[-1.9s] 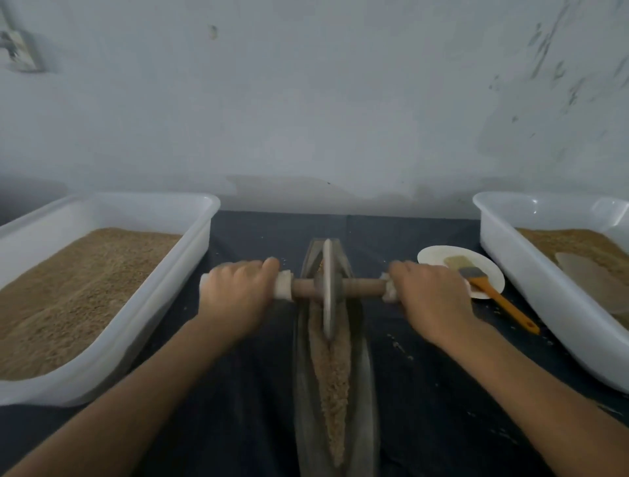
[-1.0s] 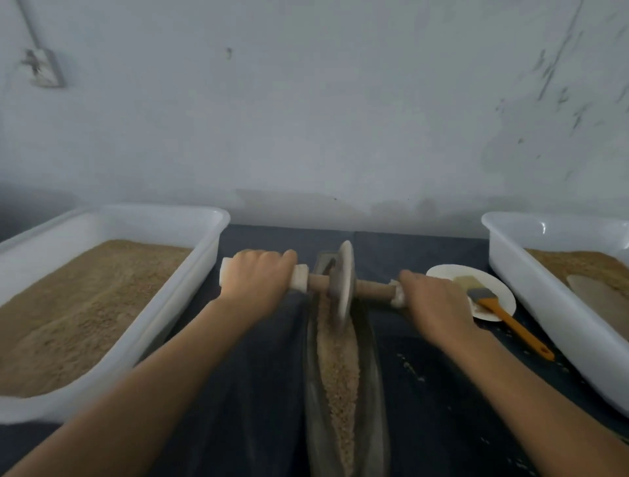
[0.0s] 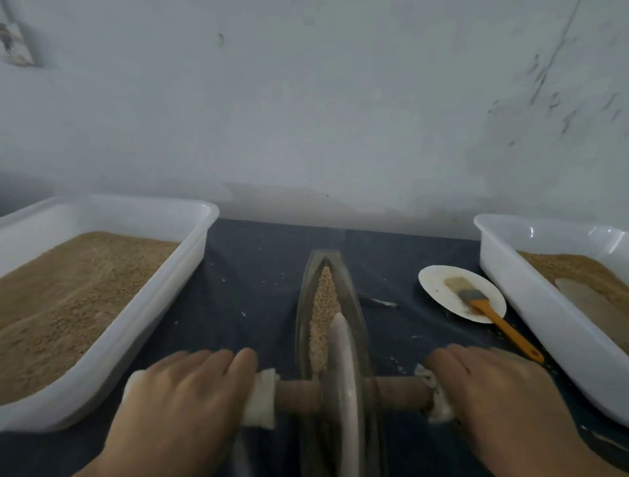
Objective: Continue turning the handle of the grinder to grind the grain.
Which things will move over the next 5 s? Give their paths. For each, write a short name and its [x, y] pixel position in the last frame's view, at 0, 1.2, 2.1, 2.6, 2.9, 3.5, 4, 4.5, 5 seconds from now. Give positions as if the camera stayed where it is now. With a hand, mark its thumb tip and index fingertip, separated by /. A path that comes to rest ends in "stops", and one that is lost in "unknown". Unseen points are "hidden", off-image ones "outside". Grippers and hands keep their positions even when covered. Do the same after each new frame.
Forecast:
metal grinding wheel with wooden handles: [342, 395] [333, 288] [340, 365] [322, 282] [338, 388] [331, 312] [336, 287] [333, 383] [329, 333]
left hand: [236, 408]/[241, 395] [271, 281]/[270, 272] [255, 376]/[262, 351] [276, 287]/[268, 279] [252, 407]/[255, 390] [272, 319]/[265, 303] [275, 282]/[277, 270] [252, 418]/[257, 378] [276, 348]/[272, 326]
right hand: [446, 417]/[439, 392] [382, 294]/[387, 285] [411, 407]/[414, 375] [384, 285]/[386, 277] [427, 409]/[424, 385] [393, 331]/[395, 313] [378, 295]/[387, 289] [428, 400]/[430, 389] [395, 334]/[391, 318]

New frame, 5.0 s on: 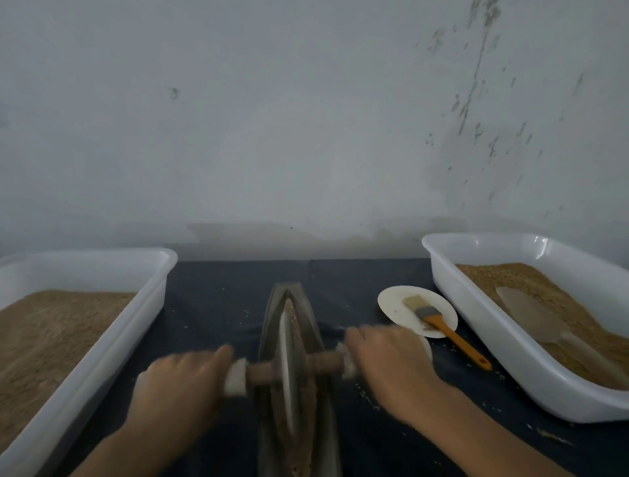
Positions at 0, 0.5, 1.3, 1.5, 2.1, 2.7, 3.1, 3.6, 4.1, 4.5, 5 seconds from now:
metal grinding wheel with wooden handles: [290, 370] [288, 324] [290, 318] [292, 367] [294, 319] [287, 323] [293, 416] [296, 328] [294, 340] [303, 390] [291, 314]
left hand: [238, 393]/[232, 370] [241, 332]/[234, 321] [245, 326]/[238, 315] [246, 374]/[240, 356] [251, 323]/[243, 310] [246, 332]/[236, 320] [211, 369]/[203, 344] [242, 333]/[240, 318] [245, 345]/[241, 331] [236, 415]/[238, 382] [246, 316]/[238, 308]
right hand: [354, 361]/[349, 346] [342, 320]/[340, 310] [342, 316]/[341, 304] [357, 375]/[352, 356] [341, 314]/[339, 304] [339, 316]/[336, 304] [365, 428]/[379, 423] [340, 328]/[339, 316] [356, 363]/[352, 341] [357, 404]/[357, 384] [343, 322]/[343, 311]

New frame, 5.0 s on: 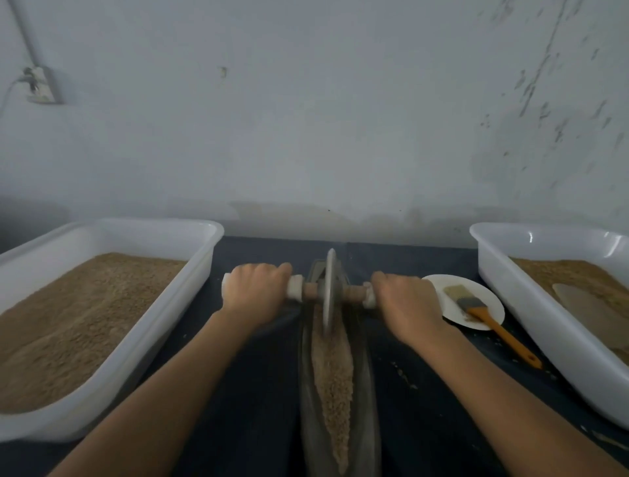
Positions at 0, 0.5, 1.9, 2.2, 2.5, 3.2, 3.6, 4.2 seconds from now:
metal grinding wheel with wooden handles: [330, 292] [333, 354] [344, 372] [337, 302] [339, 387] [344, 384] [333, 293] [331, 332]
left hand: [286, 290]/[280, 281] [268, 372]/[268, 352] [250, 406]/[265, 370] [284, 297]/[281, 291] [245, 412]/[256, 386] [253, 407]/[263, 384] [288, 290]/[281, 283] [264, 367]/[268, 338]
right hand: [382, 304]/[382, 293] [396, 360]/[392, 341] [404, 400]/[405, 377] [374, 308]/[384, 300] [433, 434]/[420, 401] [406, 409]/[403, 382] [371, 300]/[379, 289] [392, 339]/[389, 324]

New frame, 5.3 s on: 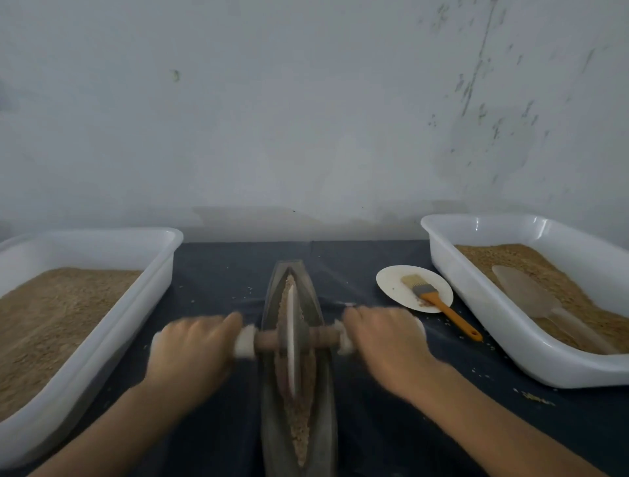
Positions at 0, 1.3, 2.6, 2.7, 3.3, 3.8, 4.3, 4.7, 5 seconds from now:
metal grinding wheel with wooden handles: [293, 338] [295, 293] [291, 322] [284, 290] [300, 346] [308, 362] [292, 286] [309, 386] [294, 285]
left hand: [232, 368]/[231, 346] [246, 295]/[241, 285] [236, 329]/[228, 323] [238, 301]/[230, 299] [226, 372]/[225, 350] [217, 391]/[221, 367] [240, 291]/[235, 283] [192, 436]/[203, 400] [238, 289]/[234, 281]
right hand: [358, 347]/[354, 330] [334, 291]/[340, 287] [362, 335]/[354, 316] [337, 284]/[334, 272] [353, 351]/[353, 337] [372, 388]/[366, 361] [334, 290]/[338, 280] [395, 425]/[378, 385] [341, 298]/[343, 284]

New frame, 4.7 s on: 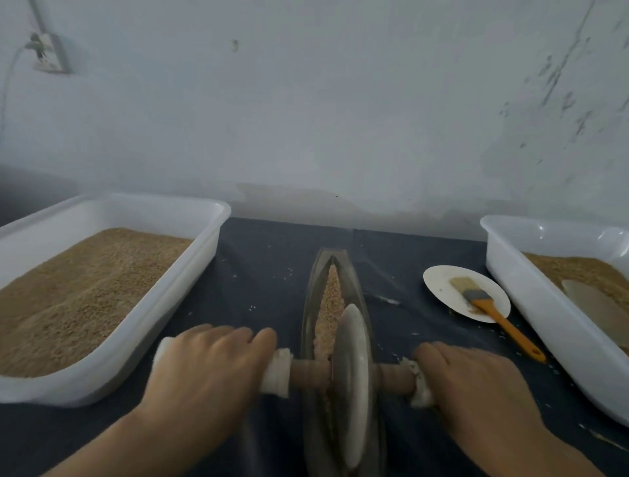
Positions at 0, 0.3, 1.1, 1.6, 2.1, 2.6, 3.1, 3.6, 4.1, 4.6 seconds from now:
metal grinding wheel with wooden handles: [352, 380] [339, 273] [339, 270] [343, 327] [352, 370] [338, 265] [345, 342] [341, 365] [332, 267] [345, 329]
left hand: [232, 408]/[247, 376] [282, 269]/[280, 260] [282, 268]/[280, 262] [266, 332]/[264, 319] [250, 375]/[257, 360] [283, 262]/[280, 255] [259, 351]/[261, 331] [253, 376]/[250, 358] [281, 271]/[276, 268] [267, 330]/[265, 318]
right hand: [439, 437]/[427, 392] [386, 293]/[391, 278] [379, 280]/[388, 269] [405, 352]/[414, 334] [425, 394]/[436, 379] [382, 273]/[391, 265] [405, 362]/[413, 343] [434, 383]/[434, 365] [385, 274]/[388, 263] [415, 362]/[416, 341]

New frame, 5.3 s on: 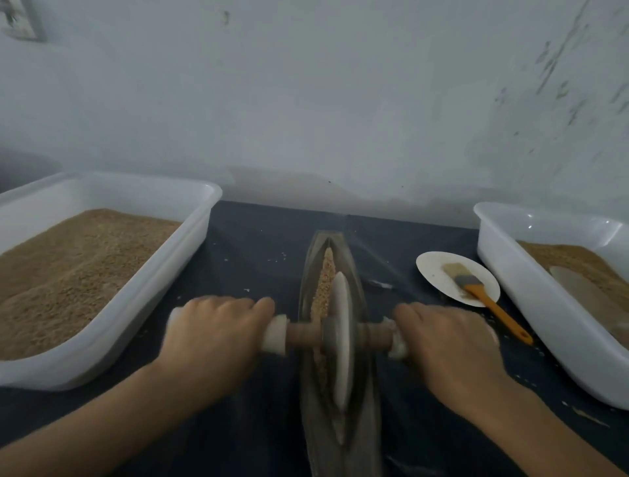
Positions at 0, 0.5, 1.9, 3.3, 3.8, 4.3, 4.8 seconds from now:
metal grinding wheel with wooden handles: [340, 336] [339, 322] [324, 293] [332, 265] [336, 308] [347, 352] [331, 264]
left hand: [238, 368]/[249, 337] [258, 335]/[265, 311] [273, 306]/[270, 291] [277, 268]/[273, 257] [285, 303]/[279, 289] [259, 353]/[264, 337] [283, 259]/[279, 252]
right hand: [414, 374]/[411, 344] [409, 353]/[404, 326] [392, 300]/[386, 291] [390, 272]/[390, 263] [394, 332]/[398, 312] [400, 364]/[406, 347] [382, 265]/[383, 255]

